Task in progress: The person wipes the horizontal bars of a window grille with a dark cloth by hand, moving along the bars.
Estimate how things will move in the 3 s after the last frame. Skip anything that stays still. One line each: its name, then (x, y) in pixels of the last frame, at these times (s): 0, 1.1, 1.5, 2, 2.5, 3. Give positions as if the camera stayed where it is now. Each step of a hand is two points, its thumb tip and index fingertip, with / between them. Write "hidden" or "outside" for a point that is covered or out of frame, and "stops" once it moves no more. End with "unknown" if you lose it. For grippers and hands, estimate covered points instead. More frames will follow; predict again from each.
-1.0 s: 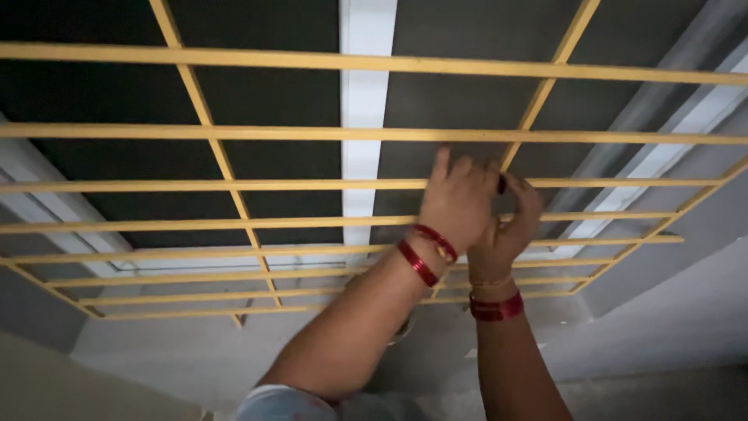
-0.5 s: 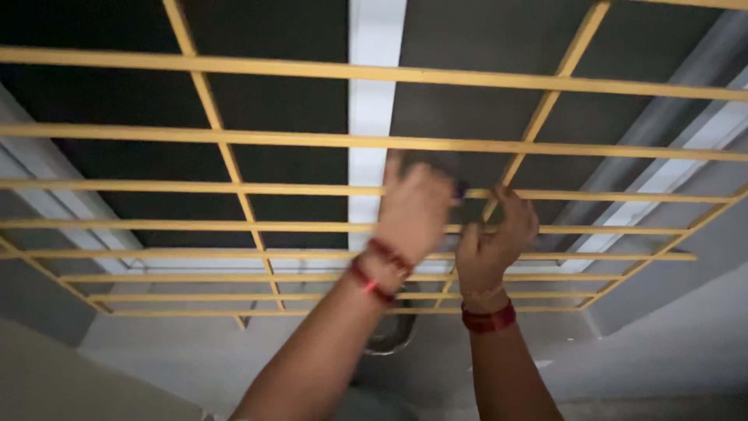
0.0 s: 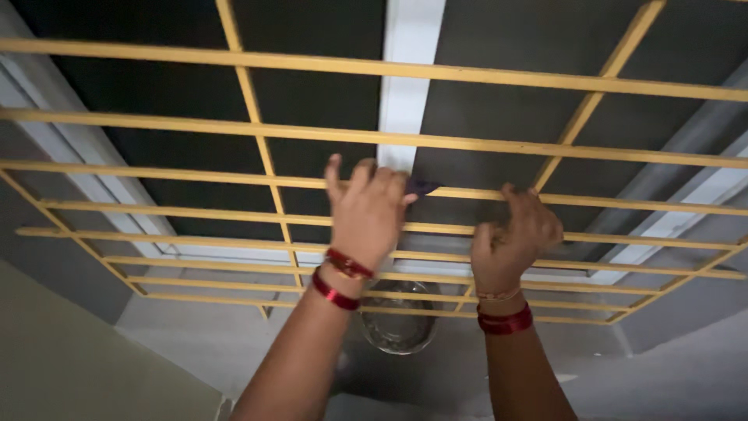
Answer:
dark purple cloth: (417, 187) (366, 190) (411, 191) (377, 195) (416, 190) (451, 188)
left hand: (413, 194)/(403, 180) (346, 189)/(352, 176) (381, 202)/(392, 175) (360, 188)/(363, 176) (397, 194)/(394, 175) (432, 190)/(429, 177)
right hand: (495, 224)/(509, 186) (483, 220)/(482, 196) (476, 219)/(480, 197) (480, 218)/(481, 196) (472, 217)/(476, 192) (471, 219)/(470, 182)

